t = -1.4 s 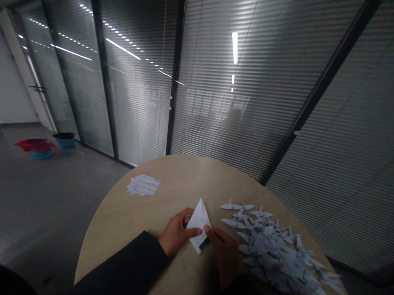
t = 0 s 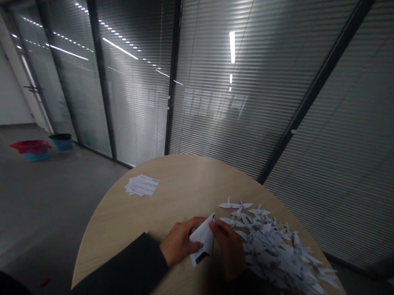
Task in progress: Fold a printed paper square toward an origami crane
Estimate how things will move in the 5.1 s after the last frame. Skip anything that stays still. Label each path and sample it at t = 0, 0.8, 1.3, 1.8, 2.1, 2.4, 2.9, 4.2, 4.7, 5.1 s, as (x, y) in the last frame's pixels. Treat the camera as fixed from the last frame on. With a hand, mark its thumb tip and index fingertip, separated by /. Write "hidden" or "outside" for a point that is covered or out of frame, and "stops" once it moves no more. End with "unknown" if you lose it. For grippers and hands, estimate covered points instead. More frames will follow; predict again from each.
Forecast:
printed white paper square being folded: (202, 238) (204, 241) (205, 246) (206, 250) (205, 252) (206, 248) (204, 244) (200, 228) (197, 222) (190, 234)
left hand: (200, 248)/(208, 222) (200, 250)/(209, 226) (202, 253)/(210, 243) (205, 262)/(209, 252) (205, 262)/(205, 256) (205, 257)/(202, 255) (206, 253)/(205, 254) (206, 238)/(203, 232) (204, 229)/(201, 225) (203, 225)/(197, 218)
right hand: (210, 221)/(207, 225) (216, 220)/(213, 223) (218, 219)/(217, 225) unknown

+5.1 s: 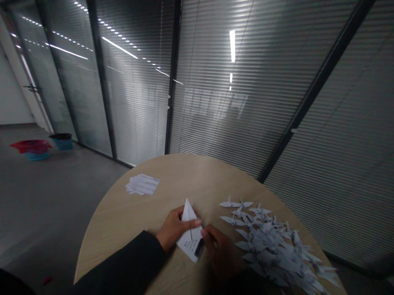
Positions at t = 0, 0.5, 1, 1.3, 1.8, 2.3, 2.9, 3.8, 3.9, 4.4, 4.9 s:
printed white paper square being folded: (190, 233) (189, 233) (189, 241) (192, 243) (189, 238) (187, 234) (189, 231) (205, 235) (205, 235) (200, 233) (194, 219)
left hand: (204, 223)/(197, 216) (202, 221)/(196, 217) (192, 207)/(187, 211) (192, 207)/(189, 215) (188, 201)/(187, 210) (183, 196)/(183, 207) (184, 196)/(186, 207) (201, 228)/(197, 219) (202, 233)/(199, 228) (204, 231)/(201, 234) (195, 213)/(198, 214)
right hand: (202, 230)/(203, 242) (201, 231)/(204, 245) (199, 231)/(202, 246) (199, 230)/(197, 242) (199, 229)/(198, 242) (201, 229)/(194, 228) (202, 234)/(194, 222) (210, 222)/(211, 216) (208, 224)/(209, 217) (207, 228)/(209, 211) (204, 232)/(196, 225)

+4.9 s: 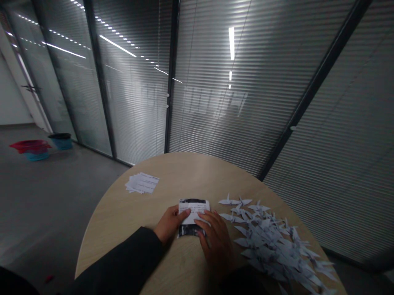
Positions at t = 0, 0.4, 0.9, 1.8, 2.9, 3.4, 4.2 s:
printed white paper square being folded: (193, 216) (192, 211) (191, 216) (199, 225) (205, 218) (208, 219) (198, 222)
left hand: (194, 211)/(197, 211) (191, 202)/(195, 203) (192, 206)/(196, 206) (199, 226)/(206, 221) (201, 221)/(196, 220) (198, 218)/(195, 218) (202, 219)/(194, 218)
right hand: (203, 229)/(195, 222) (204, 226)/(198, 223) (202, 231)/(195, 231) (208, 221)/(208, 215) (214, 216)/(214, 216) (217, 215)/(217, 216) (208, 219)/(207, 220)

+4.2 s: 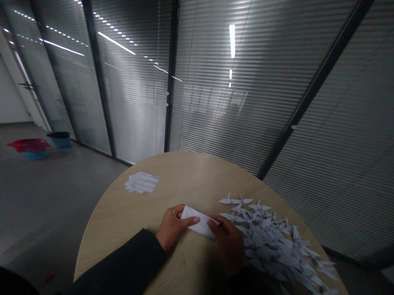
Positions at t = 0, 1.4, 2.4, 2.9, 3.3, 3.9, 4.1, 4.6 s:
printed white paper square being folded: (199, 222) (197, 231) (196, 227) (188, 232) (187, 233) (198, 221) (198, 221) (203, 218)
left hand: (203, 219)/(195, 219) (203, 228)/(197, 229) (193, 205)/(189, 219) (188, 206)/(187, 219) (188, 204)/(186, 216) (194, 209)/(193, 217) (194, 210)/(192, 221) (198, 213)/(196, 219)
right hand: (209, 219)/(208, 220) (203, 224)/(202, 227) (201, 225)/(200, 228) (192, 232)/(195, 236) (191, 234)/(193, 237) (201, 225)/(202, 228) (202, 224)/(203, 227) (205, 222)/(206, 225)

